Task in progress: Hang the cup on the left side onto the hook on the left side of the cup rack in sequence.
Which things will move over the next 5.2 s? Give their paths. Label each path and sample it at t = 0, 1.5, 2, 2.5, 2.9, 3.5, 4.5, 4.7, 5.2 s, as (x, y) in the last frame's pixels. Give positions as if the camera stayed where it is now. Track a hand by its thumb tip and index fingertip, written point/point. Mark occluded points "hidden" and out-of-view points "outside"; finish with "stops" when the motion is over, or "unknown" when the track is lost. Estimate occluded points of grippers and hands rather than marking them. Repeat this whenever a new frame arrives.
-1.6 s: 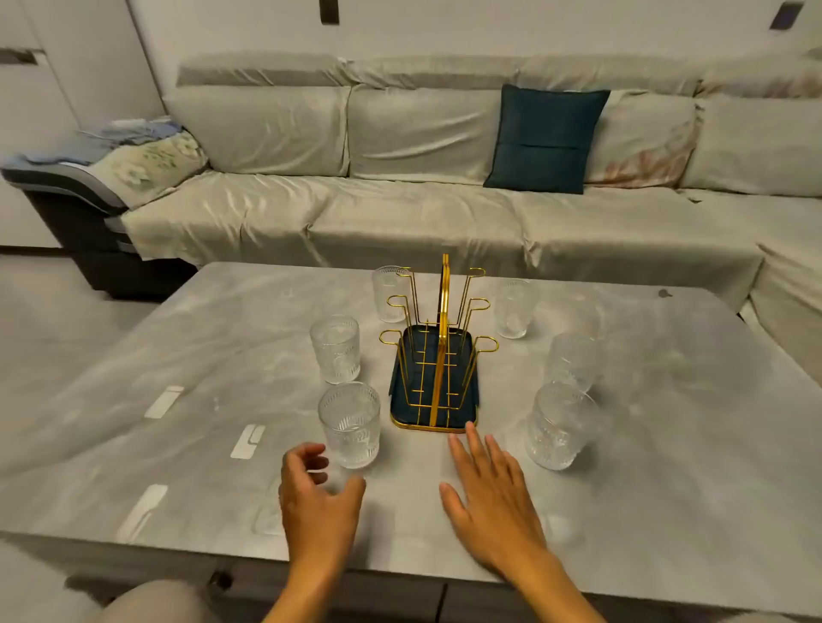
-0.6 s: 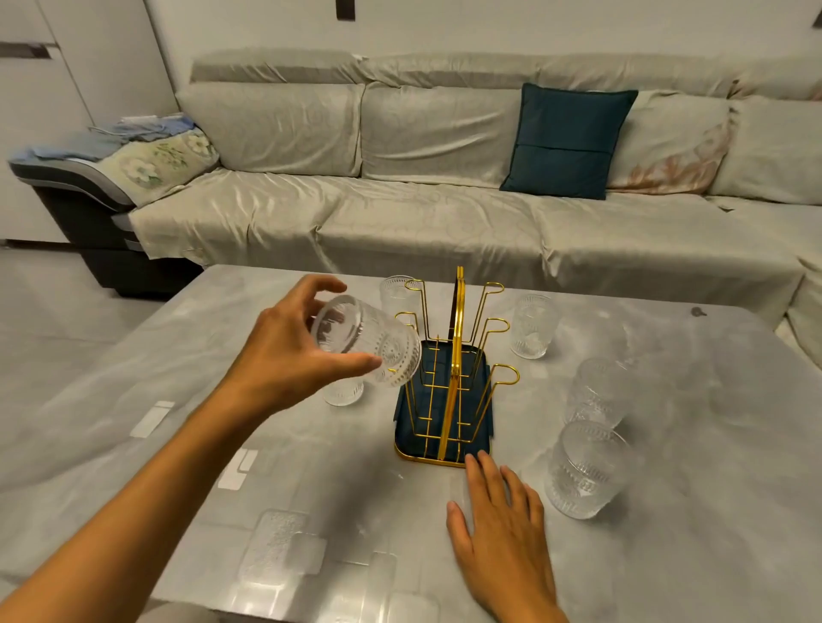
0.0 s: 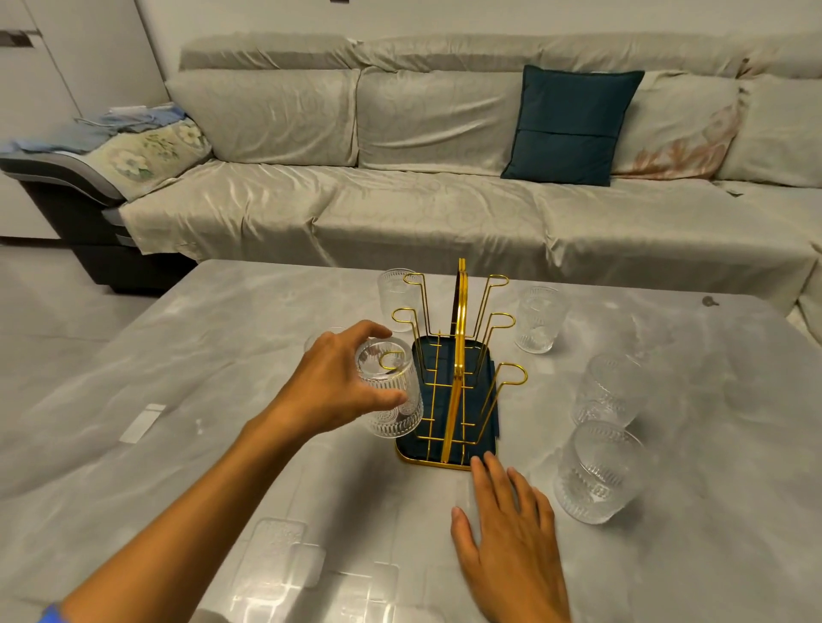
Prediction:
clear ribbed glass cup: (317, 344) (374, 292) (403, 325) (397, 332) stops
clear ribbed glass cup: (399, 297) (399, 297) (399, 297) (399, 297) (399, 292) (367, 240) (415, 286) (416, 295) (408, 295)
left hand: (409, 399)/(394, 333) (394, 287)/(366, 241) (415, 332)/(399, 284) (371, 294)/(362, 279) (402, 317)/(392, 293) (385, 249)/(355, 221) (424, 292)/(413, 253) (426, 299)/(419, 264) (332, 365)/(329, 357)
right hand: (454, 505)/(476, 449) (447, 522)/(470, 473) (451, 535)/(476, 488) (453, 492)/(473, 490) (451, 484)/(473, 474) (453, 487)/(478, 508) (453, 483)/(473, 485) (453, 482)/(473, 483) (455, 503)/(470, 472)

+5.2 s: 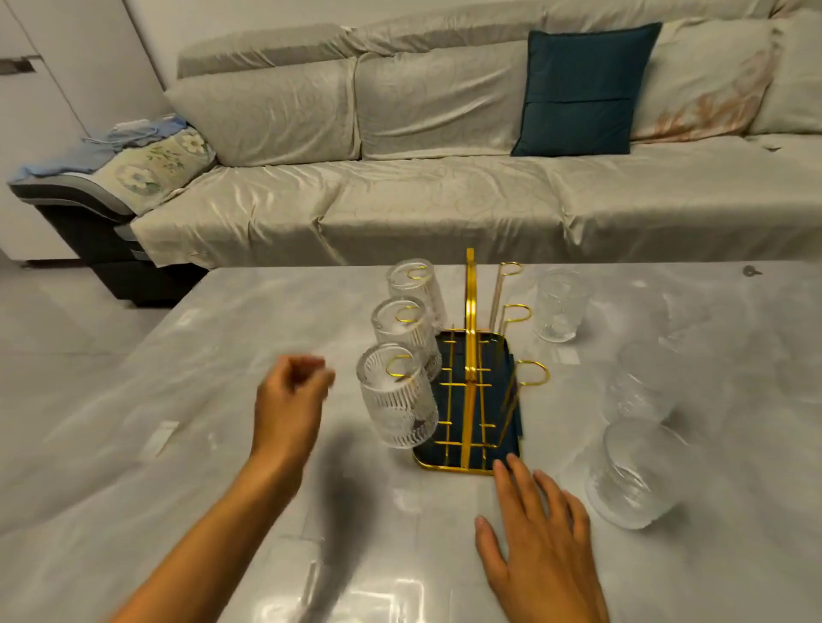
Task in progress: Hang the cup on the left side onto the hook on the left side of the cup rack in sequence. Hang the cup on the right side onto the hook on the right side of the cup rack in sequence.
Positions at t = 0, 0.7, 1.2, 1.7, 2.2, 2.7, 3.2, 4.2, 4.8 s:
clear ribbed glass cup: (638, 473) (637, 468) (614, 373) (535, 393) stops
clear ribbed glass cup: (643, 384) (643, 384) (643, 384) (642, 383) (641, 382) (640, 380) (635, 295) (517, 333) (520, 330)
left hand: (337, 372)/(332, 365) (456, 524)/(420, 453) (455, 523)/(419, 451) (458, 525)/(419, 453) (458, 529)/(418, 454) (463, 525)/(423, 452) stops
right hand: (477, 512)/(492, 476) (595, 506)/(664, 456) (628, 389)/(687, 326) (507, 398)/(531, 343) (518, 401)/(539, 347) (608, 416)/(660, 375) (656, 295)/(695, 266) (502, 339)/(507, 293) (562, 339)/(615, 304)

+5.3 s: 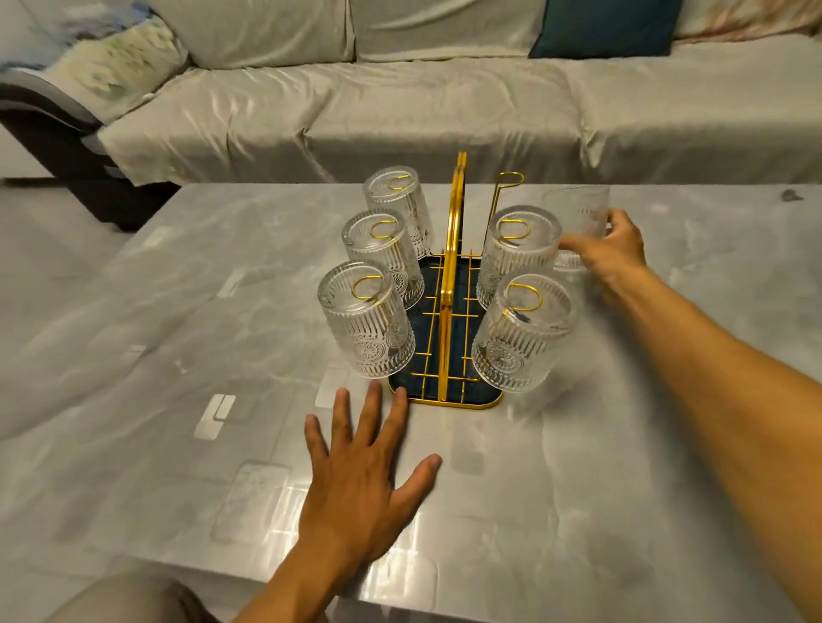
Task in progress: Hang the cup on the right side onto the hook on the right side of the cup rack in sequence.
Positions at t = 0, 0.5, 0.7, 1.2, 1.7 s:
clear ribbed glass cup: (577, 227) (597, 96) (542, 109) (501, 177) (499, 196)
right hand: (551, 238)/(585, 215) (576, 67)/(670, 24) (520, 98)/(597, 31) (489, 186)/(522, 131) (481, 206)/(507, 160)

